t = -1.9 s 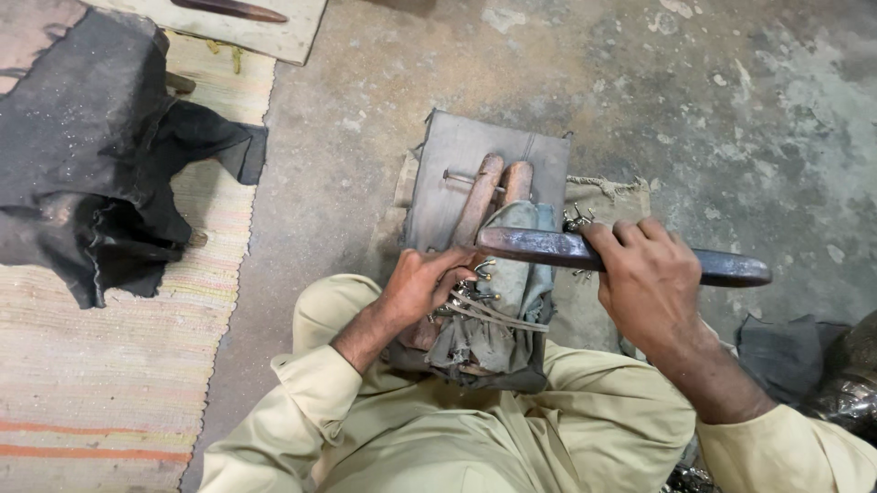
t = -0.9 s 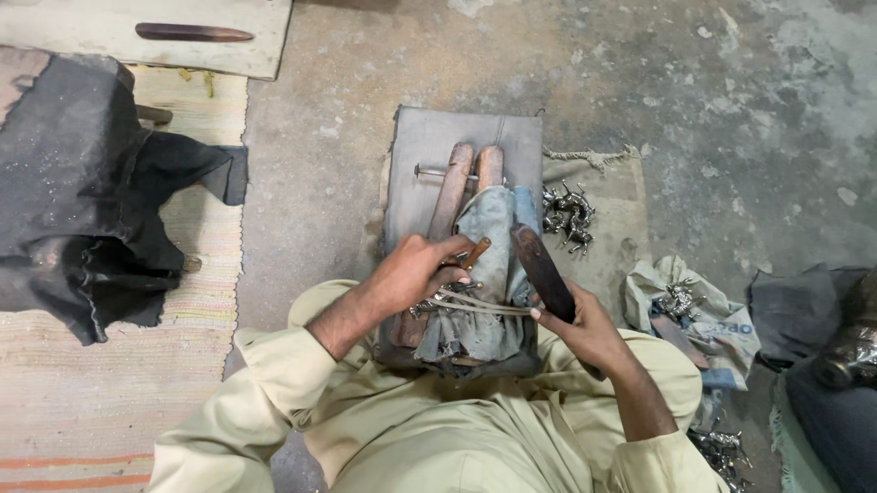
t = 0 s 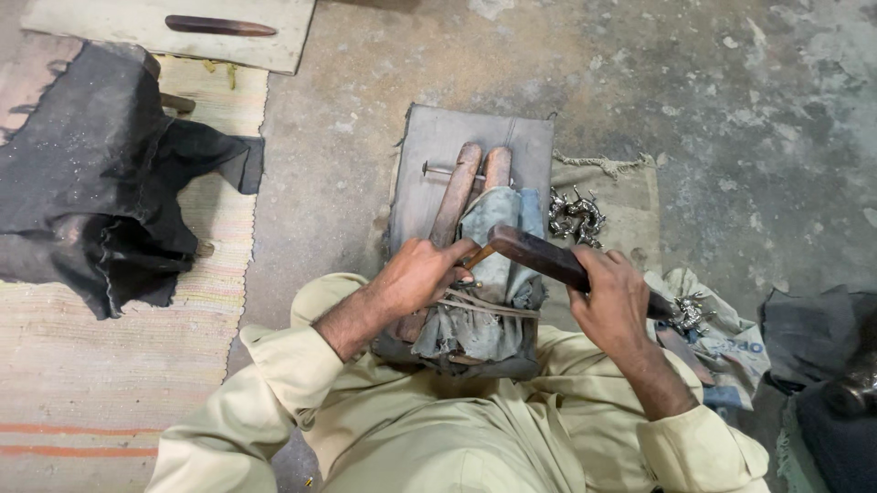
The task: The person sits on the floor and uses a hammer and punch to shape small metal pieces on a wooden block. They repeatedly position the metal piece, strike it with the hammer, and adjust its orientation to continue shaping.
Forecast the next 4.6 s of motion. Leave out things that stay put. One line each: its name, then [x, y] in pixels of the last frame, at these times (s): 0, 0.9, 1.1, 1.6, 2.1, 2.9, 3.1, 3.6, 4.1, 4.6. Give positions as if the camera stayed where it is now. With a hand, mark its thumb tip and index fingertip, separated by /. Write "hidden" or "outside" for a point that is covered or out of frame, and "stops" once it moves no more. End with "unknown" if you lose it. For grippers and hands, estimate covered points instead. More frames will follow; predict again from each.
dark wooden hammer stick: [582, 273] [588, 267] [588, 274] [597, 284] [569, 286] [592, 271] [587, 270] [596, 266] [595, 276] [605, 285]
small brown-handled punch: [474, 259] [479, 262] [477, 255] [465, 243] [471, 264] [480, 264] [483, 266] [485, 267] [489, 269] [493, 259]
left hand: [464, 275]/[472, 246] [471, 278]/[475, 256] [464, 272]/[480, 245] [466, 259]/[464, 232] [464, 276]/[473, 255] [465, 275]/[485, 252] [468, 276]/[485, 256] [466, 275]/[488, 259] [457, 276]/[492, 261] [481, 280]/[492, 255]
right hand: [569, 277]/[575, 254] [578, 283]/[594, 262] [581, 283]/[589, 256] [586, 295]/[586, 260] [553, 299]/[572, 287] [587, 278]/[591, 248] [589, 281]/[593, 249] [593, 288]/[594, 255] [596, 290]/[608, 259] [574, 290]/[595, 279]

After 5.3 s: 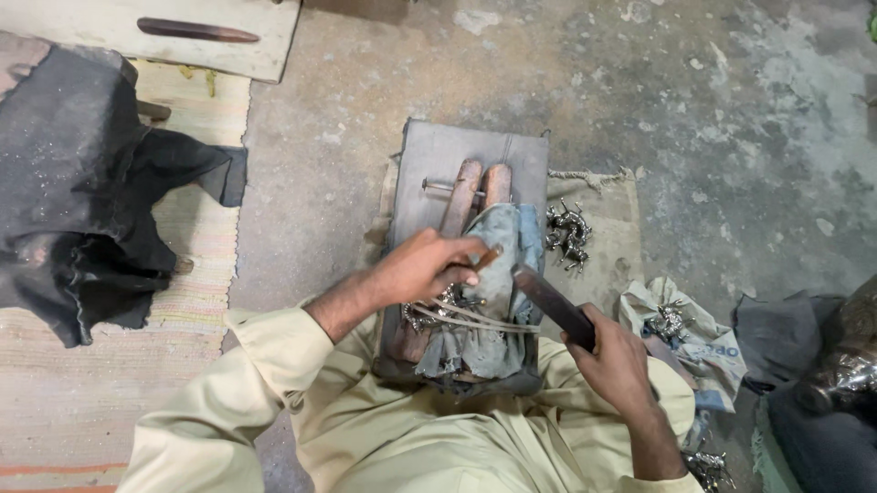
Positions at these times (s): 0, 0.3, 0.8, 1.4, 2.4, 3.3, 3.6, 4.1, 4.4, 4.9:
dark wooden hammer stick: [573, 326] [554, 352] [563, 340] [563, 343] [571, 349] [572, 352] [550, 356] [567, 341] [558, 347] [574, 366]
small brown-handled punch: [484, 262] [488, 277] [488, 289] [486, 292] [486, 299] [486, 301] [486, 298] [489, 293] [486, 291] [416, 227]
left hand: [476, 286]/[490, 260] [471, 297]/[489, 271] [471, 304]/[490, 279] [468, 303]/[489, 283] [466, 308]/[487, 291] [465, 308]/[483, 293] [468, 306]/[489, 290] [468, 304]/[489, 284] [463, 304]/[484, 283] [412, 249]/[420, 230]
right hand: [568, 343]/[577, 324] [537, 358]/[536, 336] [532, 353]/[554, 331] [535, 355]/[555, 330] [547, 363]/[571, 345] [545, 366]/[568, 344] [541, 372]/[559, 344] [544, 360]/[562, 332] [546, 363]/[564, 334] [547, 367]/[556, 348]

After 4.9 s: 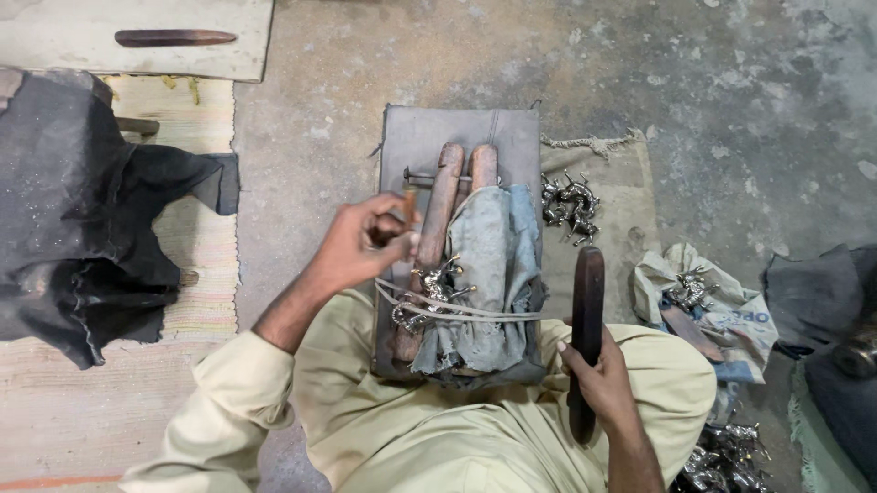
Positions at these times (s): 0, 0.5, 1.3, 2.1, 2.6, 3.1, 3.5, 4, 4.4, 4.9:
dark wooden hammer stick: [585, 345] [523, 417] stops
small brown-handled punch: [410, 219] [389, 248] [360, 291] [451, 331] [422, 302] [386, 272] [400, 256] [364, 257] hidden hidden
shiny metal animal figurine: [430, 293] [430, 293] [430, 293] [453, 300] [459, 297] [462, 294] [456, 297] [461, 295] [462, 293] [466, 288]
gray holding strap: [458, 311] [457, 307] [437, 311] [449, 319] [456, 320] [455, 307] [464, 313] [449, 300] [457, 302] [460, 301]
left hand: [407, 241]/[414, 221] [406, 281]/[396, 252] [384, 288]/[386, 280] [463, 333]/[469, 328] [443, 332]/[424, 291] [399, 280]/[388, 271] [423, 263]/[410, 265] [377, 264]/[372, 255] [432, 268]/[434, 254] [428, 250]/[429, 235]
right hand: [560, 346]/[569, 325] [525, 336]/[532, 320] [474, 324]/[481, 316] [485, 347]/[487, 307] [489, 331]/[490, 309] [495, 321]/[499, 297] [492, 323]/[488, 298] [486, 332]/[491, 305] [476, 340]/[502, 299] [480, 332]/[511, 300]

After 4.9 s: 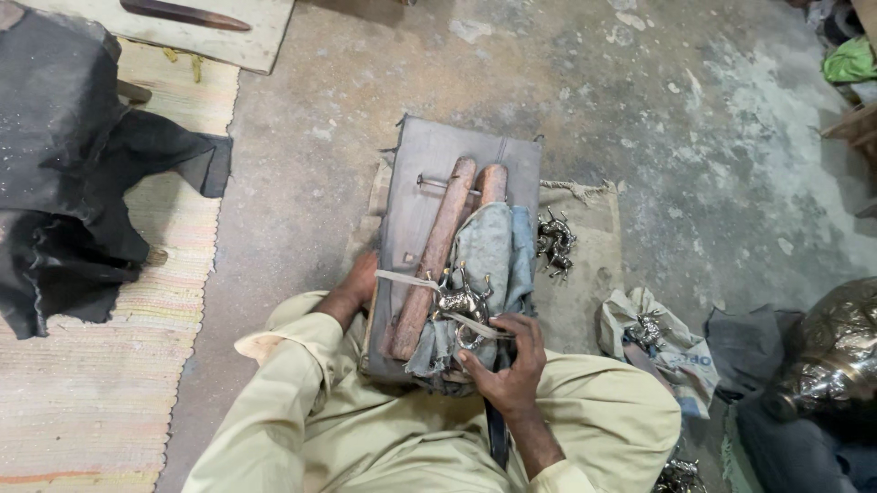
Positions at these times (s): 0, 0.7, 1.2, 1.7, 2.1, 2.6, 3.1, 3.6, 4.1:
dark wooden hammer stick: [497, 434] [497, 434] [497, 434] [530, 429] [571, 366] [654, 318] [656, 308] [667, 321] [644, 304]
small brown-handled punch: hidden hidden [303, 280] [413, 269] [456, 279] [466, 283] [464, 282] [462, 286] [462, 289]
shiny metal animal figurine: [459, 300] [460, 304] [472, 323] stops
gray holding strap: [449, 314] [454, 318] [477, 334] stops
left hand: [412, 266]/[413, 251] [394, 267]/[391, 249] [319, 286]/[314, 271] [428, 294]/[422, 272] [458, 293]/[454, 262] [457, 295]/[467, 275] [456, 295]/[464, 275] [451, 298]/[460, 276] [446, 306]/[459, 284]
right hand: [460, 350]/[496, 320] [453, 346]/[483, 322] [523, 369]/[522, 359] [508, 392]/[499, 370] [549, 358]/[528, 351] [582, 297]/[583, 265] [595, 295]/[591, 266] [604, 292]/[599, 265] [603, 293]/[595, 266]

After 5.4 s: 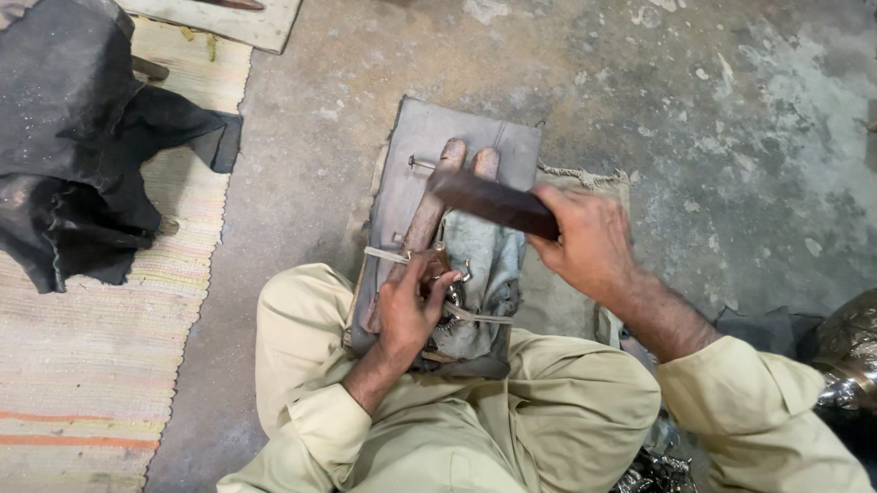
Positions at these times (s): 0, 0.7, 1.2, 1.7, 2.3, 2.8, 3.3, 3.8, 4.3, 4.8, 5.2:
dark wooden hammer stick: [521, 211] [527, 167] [560, 203] [559, 203] [563, 207] [558, 214] [559, 218] [547, 205] [589, 224] [592, 241] [549, 258]
right hand: [531, 239]/[532, 207] [540, 206]/[536, 182] [555, 211]/[538, 193] [564, 217]/[545, 189] [549, 219]/[543, 195] [557, 230]/[547, 200] [557, 229]/[544, 201] [563, 234]/[550, 200] [578, 234]/[564, 209] [590, 253]/[573, 225] [544, 286]/[560, 265]

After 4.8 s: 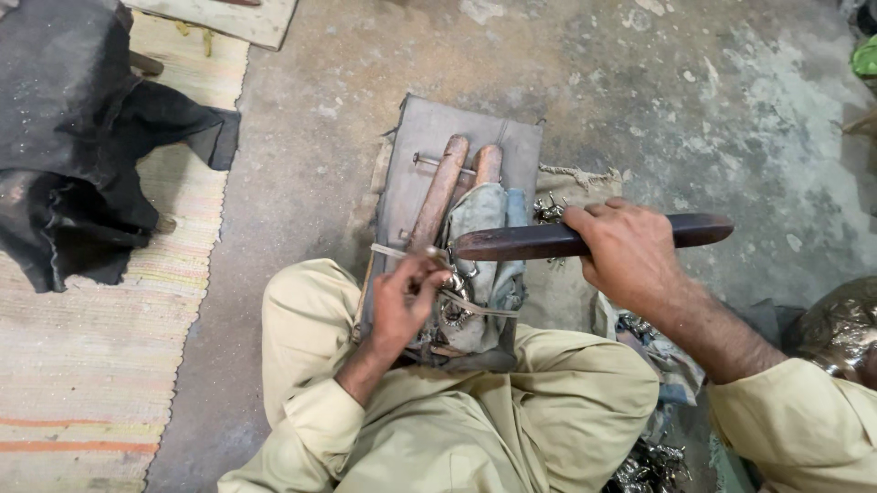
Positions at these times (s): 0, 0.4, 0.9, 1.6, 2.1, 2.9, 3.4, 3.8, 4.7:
dark wooden hammer stick: [593, 237] [552, 255] [549, 237] [574, 237] [565, 218] [586, 218] [569, 239] [569, 251] [578, 240]
small brown-handled punch: [428, 262] [433, 251] [458, 231] [468, 239] [467, 240] [467, 253] stops
left hand: [440, 271]/[438, 251] [445, 267]/[432, 244] [463, 253]/[458, 224] [464, 261]/[463, 231] [462, 262]/[465, 232] [463, 273]/[467, 244] [462, 272]/[464, 246] [462, 273]/[467, 245] [454, 276]/[464, 246]
right hand: [592, 249]/[575, 222] [547, 282]/[562, 261] [543, 268]/[560, 249] [565, 250]/[565, 218] [565, 245]/[574, 223] [555, 248]/[574, 234] [572, 263]/[576, 235] [565, 261]/[573, 240] [578, 254]/[591, 234]

